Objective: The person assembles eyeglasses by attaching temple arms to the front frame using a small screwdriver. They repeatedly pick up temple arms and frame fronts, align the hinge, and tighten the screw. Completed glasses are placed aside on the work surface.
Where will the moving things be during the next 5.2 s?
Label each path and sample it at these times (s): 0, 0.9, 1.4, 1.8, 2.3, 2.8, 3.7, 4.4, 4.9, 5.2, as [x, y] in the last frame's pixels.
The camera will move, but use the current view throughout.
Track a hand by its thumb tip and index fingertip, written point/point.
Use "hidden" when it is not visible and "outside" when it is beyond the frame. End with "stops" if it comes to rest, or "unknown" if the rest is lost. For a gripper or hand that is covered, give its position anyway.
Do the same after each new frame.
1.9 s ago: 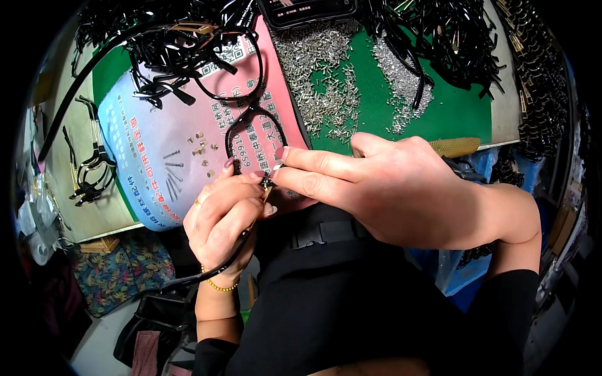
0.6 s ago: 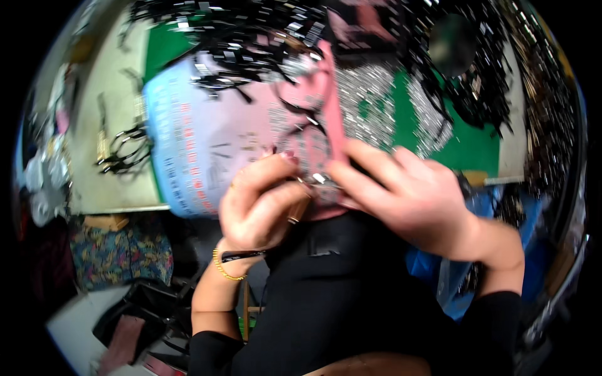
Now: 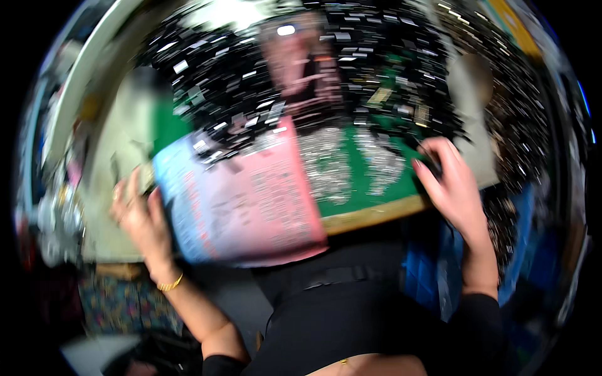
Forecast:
black eyeglasses with gold hinges: [217, 189] [140, 204] stops
electric screwdriver: [435, 167] [441, 161] [454, 178] [456, 179] [462, 186] [432, 199] [418, 219] hidden hidden hidden
black temple arm: hidden hidden [434, 155] [437, 154] [456, 159] [400, 189] [382, 218] [330, 172] stops
gold temple hinge piece: hidden hidden [404, 92] [401, 65] [339, 121] [312, 239] [352, 225] [322, 216] [329, 211] [324, 208]
gold temple hinge piece: hidden hidden hidden hidden [351, 116] [260, 190] stops
left hand: [150, 192]/[135, 173] [394, 78]/[388, 74] [405, 101]/[401, 83] [417, 90]/[403, 85] [354, 133]/[331, 135] [328, 235]/[332, 213] [340, 237]/[361, 210] [325, 224]/[331, 213] [335, 215]/[337, 206] [328, 215]/[333, 207]
right hand: [422, 163]/[426, 151] [436, 167]/[441, 156] [439, 169]/[430, 161] [441, 169]/[433, 162] [447, 169]/[451, 175] [397, 212]/[390, 190] [392, 225]/[396, 217] [408, 209]/[396, 187] [410, 207]/[386, 186] [407, 207]/[382, 184]

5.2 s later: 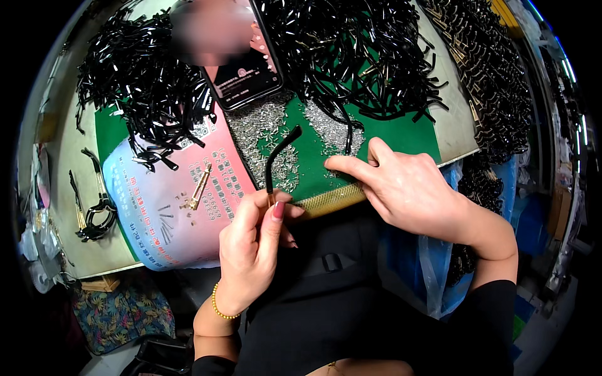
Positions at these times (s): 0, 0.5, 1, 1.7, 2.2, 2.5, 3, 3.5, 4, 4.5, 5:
electric screwdriver: hidden [367, 235] [370, 242] [357, 203] [342, 165] [381, 184] [373, 194] [366, 203] [359, 211] [350, 212] [344, 11]
black temple arm: [275, 152] [291, 144] [311, 156] [176, 190] [252, 242] [317, 275] [270, 264] [255, 231] [243, 228] [318, 258] [206, 270]
black temple arm: hidden hidden hidden hidden [327, 169] [372, 183] [265, 162] [271, 152] [274, 135] [309, 159] [156, 192]
gold temple hinge piece: [272, 198] [279, 192] [288, 197] hidden hidden hidden hidden hidden hidden hidden [206, 232]
gold temple hinge piece: [200, 186] [200, 186] [200, 186] [207, 196] [271, 210] [320, 219] [275, 204] [289, 196] [277, 190] [290, 194] [197, 200]
left hand: [277, 207]/[283, 196] [283, 203]/[289, 187] [287, 207]/[283, 186] [190, 198]/[180, 199] [253, 225]/[254, 215] [313, 227]/[316, 215] [278, 210]/[282, 204] [295, 204]/[299, 199] [279, 204]/[288, 190] [279, 209]/[283, 184] [205, 206]/[202, 180]
right hand: [373, 186]/[340, 162] [331, 218]/[297, 181] [327, 226]/[316, 195] [219, 153]/[203, 131] [289, 200]/[287, 182] [336, 205]/[339, 194] [371, 191]/[354, 171] [372, 187]/[346, 168] [340, 214]/[308, 184] [335, 221]/[325, 179] [328, 14]/[343, 32]

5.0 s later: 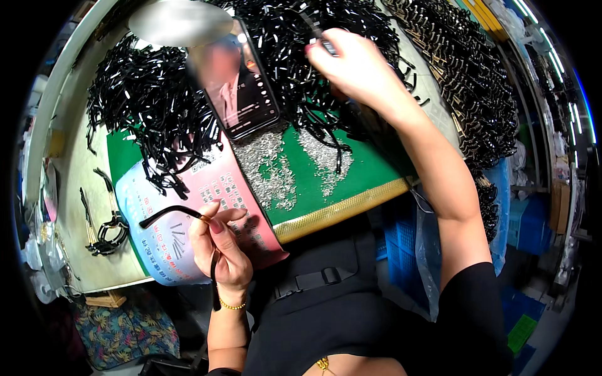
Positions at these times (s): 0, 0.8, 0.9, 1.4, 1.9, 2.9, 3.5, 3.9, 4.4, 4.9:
electric screwdriver: [327, 45] hidden hidden hidden [305, 212] [378, 203] [365, 187] hidden hidden hidden
black temple arm: [214, 280] [203, 283] [188, 264] [200, 237] [212, 212] [241, 187] [247, 189] [196, 218] [135, 254] [257, 330]
black temple arm: [169, 211] [170, 207] [154, 218] [159, 195] [181, 197] [196, 178] [206, 183] [146, 149] [139, 158] [139, 158]
gold temple hinge piece: [214, 246] hidden hidden hidden hidden hidden hidden hidden [188, 247] [262, 294]
gold temple hinge piece: [206, 219] [203, 219] [203, 219] [206, 193] [229, 203] hidden hidden [192, 154] [195, 160] [195, 160]
black eyeglass front frame: hidden [249, 234] [253, 234] [260, 249] [270, 263] [268, 263] [272, 267] [243, 214] [239, 216] [236, 209]
left hand: [214, 223]/[211, 201] [217, 225]/[219, 205] [206, 221]/[210, 204] [214, 199]/[218, 190] [230, 210]/[234, 200] [236, 210]/[237, 206] [239, 214]/[240, 206] [191, 175]/[188, 150] [167, 246]/[162, 232] [267, 273]/[255, 281]
right hand: [314, 50]/[328, 64] [348, 210]/[306, 191] [348, 209]/[306, 191] [339, 214]/[292, 196] [320, 227]/[269, 217] [304, 221]/[265, 210] [282, 216]/[266, 199] [321, 192]/[296, 176] [333, 201]/[299, 187] [339, 214]/[294, 197]

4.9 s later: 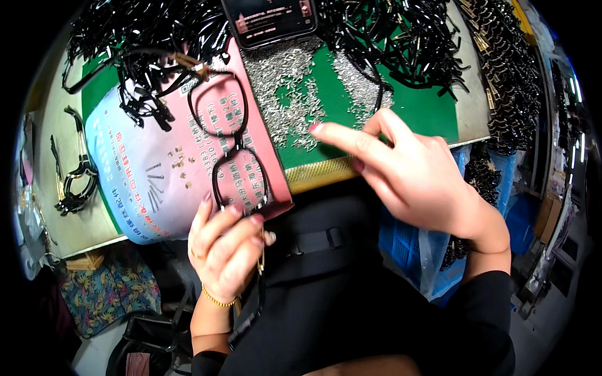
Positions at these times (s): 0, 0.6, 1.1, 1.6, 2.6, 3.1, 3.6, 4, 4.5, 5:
electric screwdriver: hidden [419, 165] [418, 161] [413, 153] [381, 146] [431, 81] [427, 90] stops
black temple arm: [254, 305] [192, 278] [159, 213] [212, 294] hidden hidden hidden hidden hidden hidden
black temple arm: [113, 57] [92, 69] [91, 77] [89, 76] hidden hidden hidden hidden hidden hidden
gold temple hinge piece: [262, 258] [240, 220] [229, 204] [247, 221] hidden hidden hidden hidden hidden hidden
gold temple hinge piece: [191, 63] [173, 55] [172, 56] [175, 53] hidden hidden hidden hidden hidden hidden
black eyeglass front frame: [236, 144] [231, 127] [234, 125] [235, 125] hidden hidden hidden hidden hidden hidden
left hand: [268, 230]/[255, 242] [254, 212]/[240, 210] [236, 208]/[239, 198] [247, 213]/[243, 209] [85, 140]/[62, 125] [391, 30]/[384, 25] [391, 24]/[377, 15] [394, 5]/[391, 0] [383, 10]/[384, 6] outside
right hand: [371, 166]/[321, 135] [332, 195]/[269, 187] [333, 195]/[271, 186] [309, 192]/[270, 179] [352, 160]/[344, 153] [428, 94]/[438, 88] [422, 99]/[435, 96] [423, 98]/[435, 97] [423, 98]/[436, 98] [424, 98]/[431, 96]

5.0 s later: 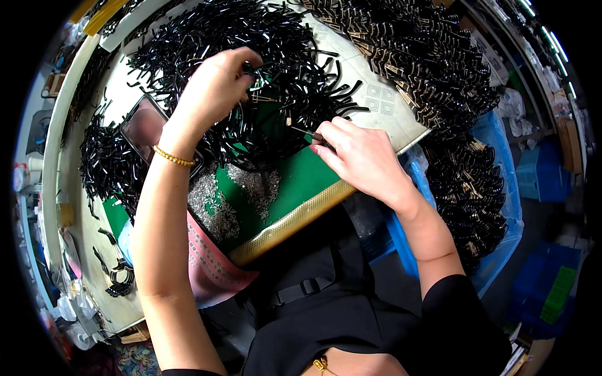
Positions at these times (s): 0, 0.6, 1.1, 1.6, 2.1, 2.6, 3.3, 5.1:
electric screwdriver: [321, 140] [304, 143] [272, 154] [309, 139] [280, 204] [264, 197] hidden [194, 227]
gold temple hinge piece: hidden [192, 86] [187, 259] [182, 278] [240, 242] [252, 248] [241, 247] [171, 265]
gold temple hinge piece: hidden [193, 75] [178, 242] [176, 248] [176, 248] [176, 248] [176, 248] hidden
black temple arm: hidden hidden hidden [279, 152] [266, 216] [239, 225] [237, 207] [178, 236]
left hand: [249, 84]/[254, 75] [178, 79]/[187, 71] [181, 245]/[162, 228] [191, 260]/[178, 255] [240, 256]/[249, 235] [251, 263]/[254, 234] [244, 253]/[239, 232] [175, 262]/[165, 250]
right hand: [318, 149]/[327, 141] [302, 155]/[305, 144] [264, 163]/[286, 157] [298, 150]/[299, 138] [255, 230]/[251, 214] [235, 213]/[245, 203] [303, 216]/[279, 203] [204, 233]/[193, 219]

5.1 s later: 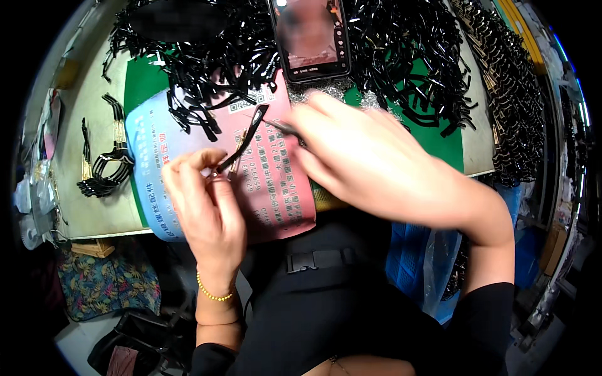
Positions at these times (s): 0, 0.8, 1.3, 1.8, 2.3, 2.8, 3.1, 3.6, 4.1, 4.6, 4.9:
electric screwdriver: [299, 137] [345, 133] [422, 169] [421, 193] [411, 196] [402, 199] [397, 200] [400, 194] [408, 68] [448, 135] [355, 216]
gold temple hinge piece: [214, 175] hidden hidden hidden [312, 196] [305, 206] [301, 204] hidden hidden hidden hidden
gold temple hinge piece: hidden hidden [351, 194] [354, 212] [332, 162] [325, 173] [327, 171] [336, 174] [287, 174] [222, 176] [237, 165]
black temple arm: [246, 139] [196, 137] [336, 237] [351, 255] [306, 158] [305, 166] [303, 163] [349, 199] [244, 172] [200, 215] [248, 165]
black temple arm: hidden [288, 116] [412, 154] [404, 191] [326, 113] [323, 119] [333, 122] [352, 135] [217, 122] [160, 167] [208, 132]
black eyeglass front frame: hidden hidden hidden hidden hidden hidden hidden hidden hidden [413, 85] [286, 187]
left hand: [221, 173]/[217, 151] [183, 167]/[186, 126] [330, 204]/[342, 191] [347, 217]/[358, 201] [336, 167]/[344, 167] [329, 180]/[339, 176] [325, 181]/[337, 171] [330, 193]/[336, 167] [263, 173]/[264, 153] [236, 187]/[227, 151] [249, 177]/[247, 149]
right hand: [312, 152]/[305, 128] [292, 158]/[313, 145] [383, 168]/[384, 159] [380, 202]/[381, 190] [410, 181]/[391, 157] [409, 181]/[386, 156] [383, 200]/[357, 163] [391, 203]/[365, 166] [389, 78]/[392, 76] [418, 67]/[409, 80] [345, 219]/[344, 195]

